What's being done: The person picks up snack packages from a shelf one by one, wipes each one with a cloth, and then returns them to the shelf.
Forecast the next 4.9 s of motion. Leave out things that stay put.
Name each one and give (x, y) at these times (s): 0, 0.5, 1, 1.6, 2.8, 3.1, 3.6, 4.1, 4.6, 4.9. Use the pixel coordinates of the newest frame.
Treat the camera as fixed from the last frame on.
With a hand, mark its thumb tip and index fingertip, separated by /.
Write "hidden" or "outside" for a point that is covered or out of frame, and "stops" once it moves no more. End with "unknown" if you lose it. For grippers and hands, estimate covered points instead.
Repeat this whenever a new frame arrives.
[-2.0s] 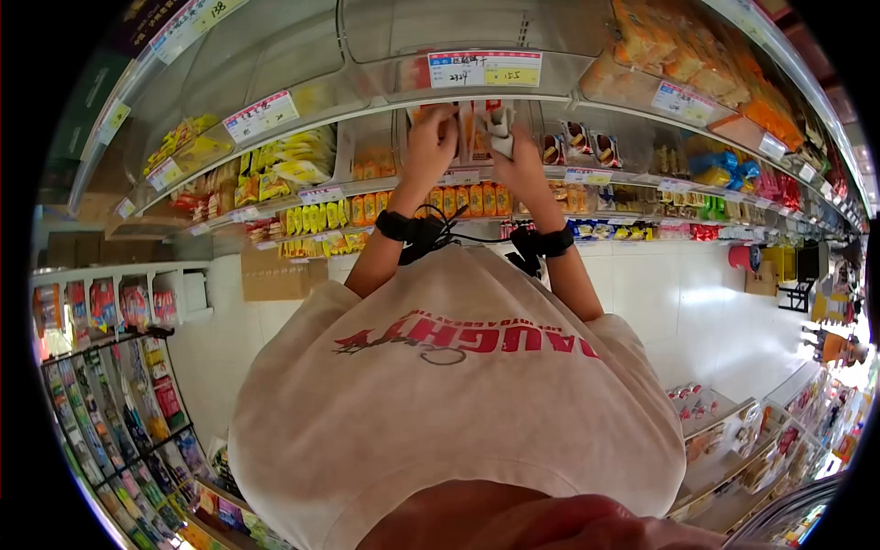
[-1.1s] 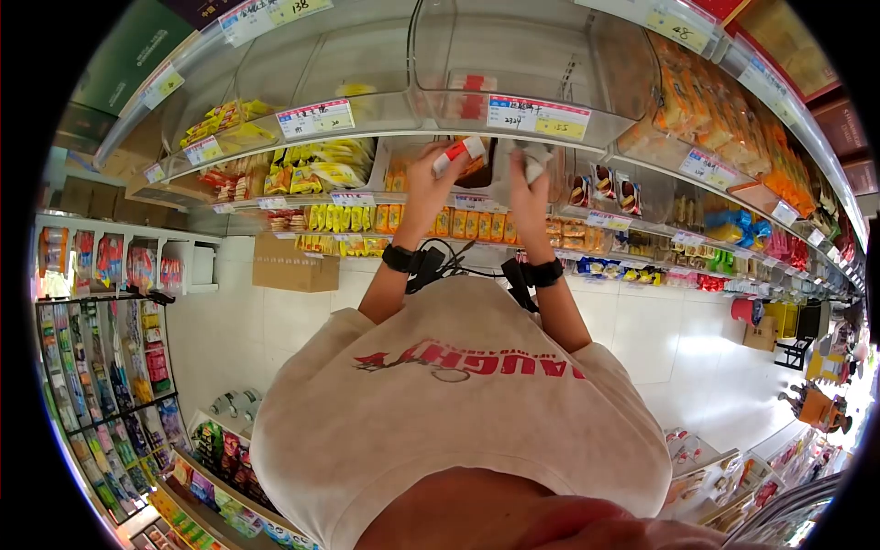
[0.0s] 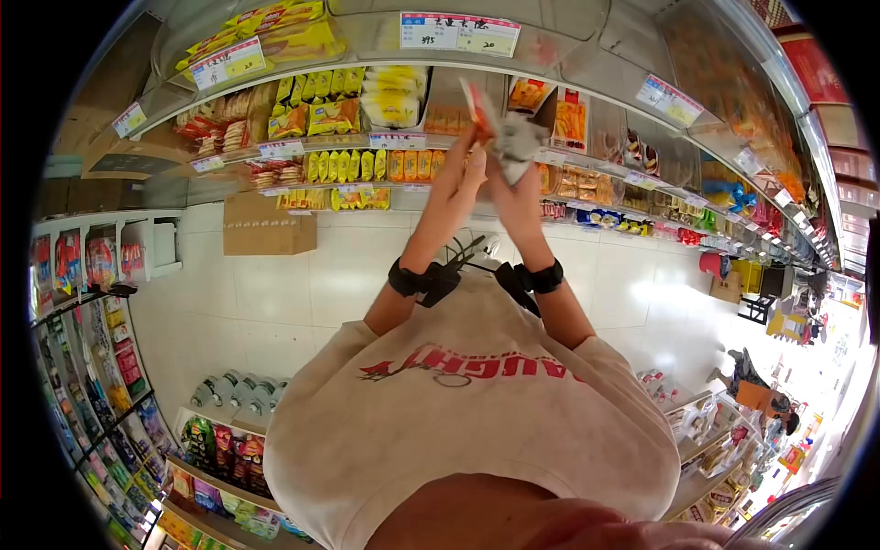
gray cleaning cloth: (516, 143) (563, 157) (597, 168) (578, 166) (579, 171) (594, 166) (638, 174) (609, 169) (566, 173) (544, 174)
white and orange snack package: (480, 117) (504, 134) (532, 144) (521, 130) (505, 125) (534, 159) (538, 182) (553, 149) (513, 146) (486, 146)
left hand: (482, 149)/(481, 131) (505, 141)/(508, 143) (553, 152)/(551, 145) (569, 165)/(567, 158) (557, 165)/(547, 146) (558, 204)/(558, 193) (544, 213)/(541, 202) (545, 191)/(536, 171) (540, 184)/(538, 182) (519, 172)/(518, 168)
right hand: (484, 167)/(490, 147) (566, 149)/(552, 137) (574, 173)/(571, 161) (558, 191)/(576, 151) (569, 180)/(565, 171) (584, 179)/(581, 159) (635, 174)/(637, 160) (589, 182)/(595, 174) (545, 208)/(557, 174) (524, 199)/(528, 180)

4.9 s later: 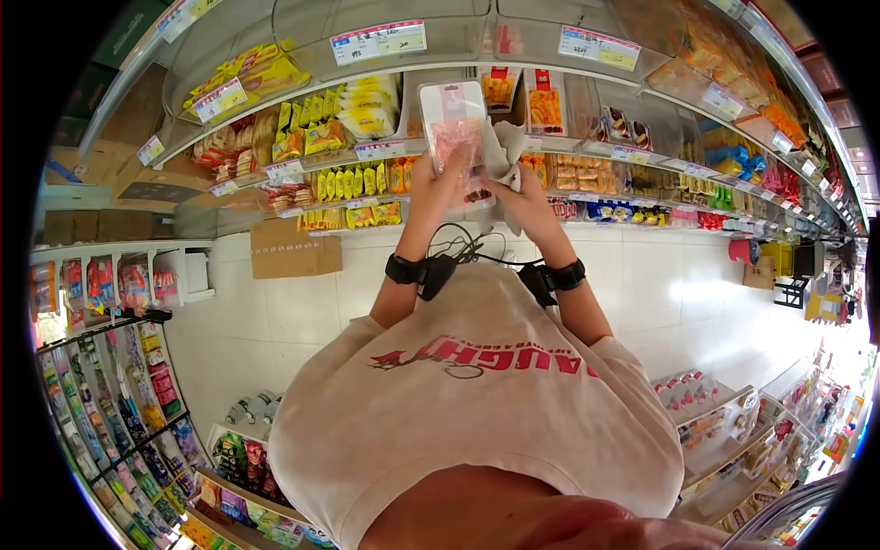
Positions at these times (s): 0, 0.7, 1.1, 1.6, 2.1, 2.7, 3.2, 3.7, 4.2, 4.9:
gray cleaning cloth: (506, 154) (510, 187) (600, 133) (558, 107) (534, 86) (575, 100) (489, 102) (430, 154) (424, 137) (572, 177)
white and orange snack package: (458, 142) (494, 167) (517, 138) (530, 102) (547, 100) stops
white and orange snack package: (498, 88) (498, 88) (498, 88) (498, 88) (500, 90) (496, 102) (455, 144) (405, 161) (427, 129) (539, 130)
left hand: (465, 150)/(470, 149) (476, 188)/(471, 150) (504, 149)/(504, 139) (542, 95)/(542, 78) (512, 82)/(500, 65) (510, 100)/(505, 94) (458, 117)/(451, 107) (368, 150)/(353, 142) (408, 150)/(431, 145) (546, 155)/(537, 136)
right hand: (488, 180)/(493, 164) (504, 156)/(497, 151) (581, 138)/(584, 135) (563, 130)/(565, 99) (532, 90)/(535, 71) (566, 92)/(566, 83) (473, 113)/(474, 95) (410, 169)/(419, 158) (425, 154)/(437, 116) (551, 180)/(560, 158)

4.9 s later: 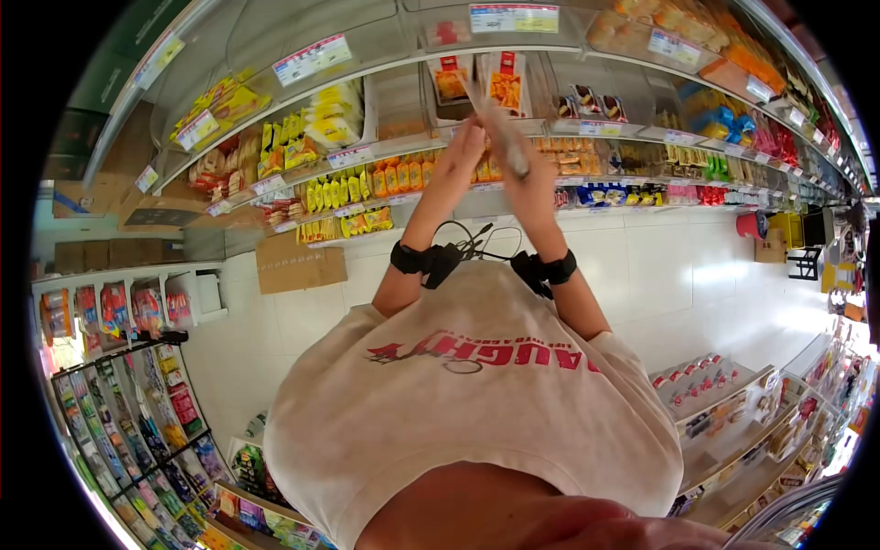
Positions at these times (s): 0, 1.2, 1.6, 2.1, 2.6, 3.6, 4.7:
gray cleaning cloth: (514, 151) (607, 139) (577, 139) (555, 119) (397, 151) (549, 89) (439, 117)
white and orange snack package: (484, 113) (529, 176) (528, 150) (477, 158) (400, 117) (511, 83) (513, 70)
left hand: (479, 132)/(477, 118) (537, 165)/(538, 168) (524, 183)/(526, 123) (465, 163)/(473, 146) (376, 138)/(407, 131) (516, 94)/(509, 73) (433, 108)/(436, 100)
right hand: (491, 157)/(500, 134) (599, 138)/(599, 124) (555, 137)/(552, 125) (528, 124)/(539, 113) (402, 175)/(409, 136) (535, 89)/(545, 80) (727, 247)/(692, 223)

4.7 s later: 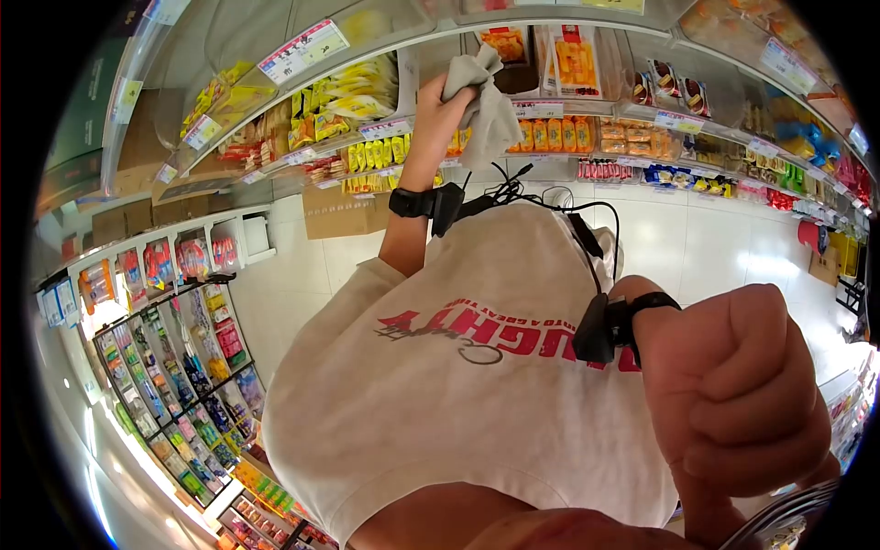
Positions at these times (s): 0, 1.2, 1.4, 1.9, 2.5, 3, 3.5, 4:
gray cleaning cloth: (483, 99) (478, 81) (503, 84) (511, 107) (547, 124) (552, 116) (556, 117) (573, 129)
left hand: (474, 89)/(478, 76) (496, 93)/(488, 72) (497, 110)/(486, 88) (506, 124)/(503, 89) (518, 117)/(523, 93) (532, 124)/(529, 91) (533, 116)/(533, 98) (539, 117)/(542, 97)
right hand: (711, 526)/(713, 467) (511, 124)/(529, 83) (546, 109)/(554, 85) (543, 127)/(545, 110) (580, 97)/(575, 88) (566, 101)/(565, 86) (579, 101)/(587, 79) (568, 106)/(570, 95)

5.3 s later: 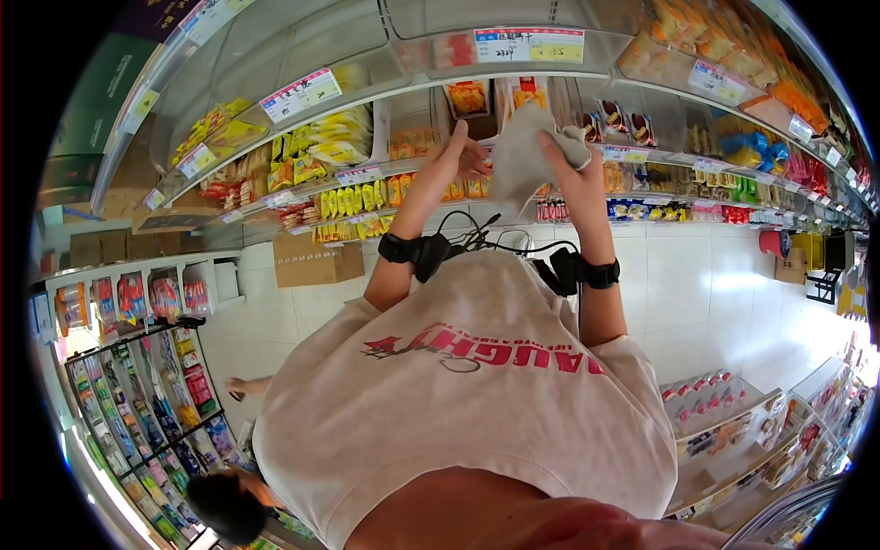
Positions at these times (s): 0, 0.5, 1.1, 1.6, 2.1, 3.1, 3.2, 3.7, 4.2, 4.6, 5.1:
gray cleaning cloth: (527, 157) (498, 153) (484, 94) (522, 109) (416, 141) (381, 160) (388, 171) (465, 192) (548, 211) (593, 206) (554, 209)
white and orange snack package: (466, 96) (466, 96) (454, 95) (461, 117) (389, 147) (359, 161) (356, 163) (427, 156) (512, 156) (568, 192) (527, 176)
left hand: (467, 125)/(486, 149) (478, 148)/(489, 132) (459, 98)/(452, 75) (458, 115)/(450, 110) (392, 139)/(393, 141) (358, 190)/(384, 192) (353, 188)/(379, 181) (411, 165)/(438, 156) (510, 164)/(529, 165) (572, 201)/(561, 174) (539, 184)/(510, 157)
right hand: (543, 141)/(538, 139) (504, 135)/(499, 127) (474, 89)/(481, 74) (535, 96)/(536, 98) (413, 158)/(417, 131) (371, 190)/(380, 148) (375, 187)/(384, 160) (456, 201)/(461, 174) (553, 200)/(543, 192) (604, 194)/(594, 188) (557, 207)/(551, 205)

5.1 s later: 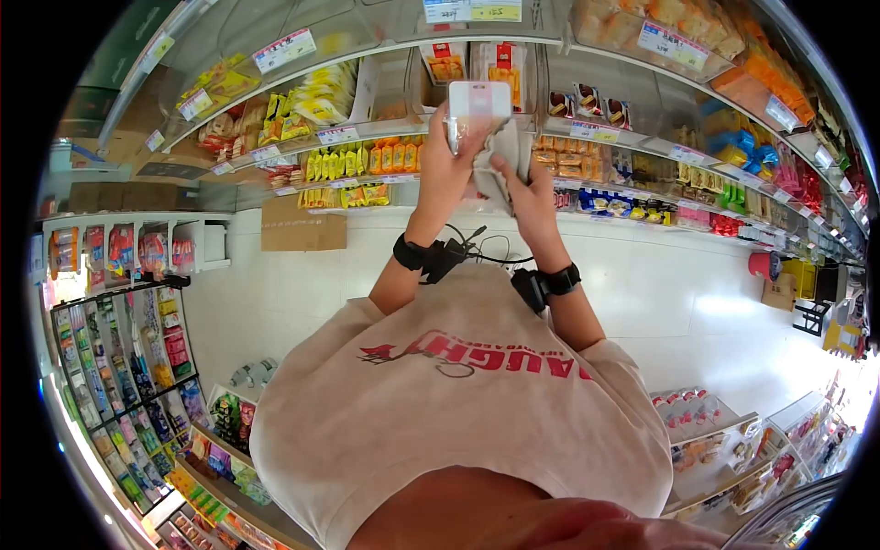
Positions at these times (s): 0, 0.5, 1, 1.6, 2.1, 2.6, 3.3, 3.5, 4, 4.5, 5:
gray cleaning cloth: (500, 162) (455, 134) (388, 149) (521, 106) (486, 89) (463, 61) (505, 70) (456, 84) (371, 138) (391, 155) (506, 160)
white and orange snack package: (480, 133) (444, 112) (376, 128) (468, 143) (503, 71) (503, 80) stops
white and orange snack package: (444, 63) (444, 63) (444, 63) (444, 63) (444, 63) (439, 69) (437, 81) (421, 100) (366, 133) (386, 111) (487, 117)
left hand: (483, 134)/(458, 109) (429, 137)/(452, 144) (346, 139)/(368, 139) (434, 153)/(443, 148) (484, 51)/(502, 62) (433, 62)/(429, 50) (425, 68)/(426, 67) (403, 79)/(402, 77) (338, 123)/(339, 116) (367, 131)/(397, 122) (476, 150)/(493, 139)
right hand: (502, 159)/(500, 160) (449, 137)/(459, 117) (386, 155)/(394, 150) (499, 102)/(507, 93) (494, 111)/(503, 73) (456, 65)/(464, 49) (493, 69)/(500, 63) (439, 85)/(441, 81) (367, 138)/(378, 130) (398, 172)/(388, 134) (507, 168)/(534, 139)

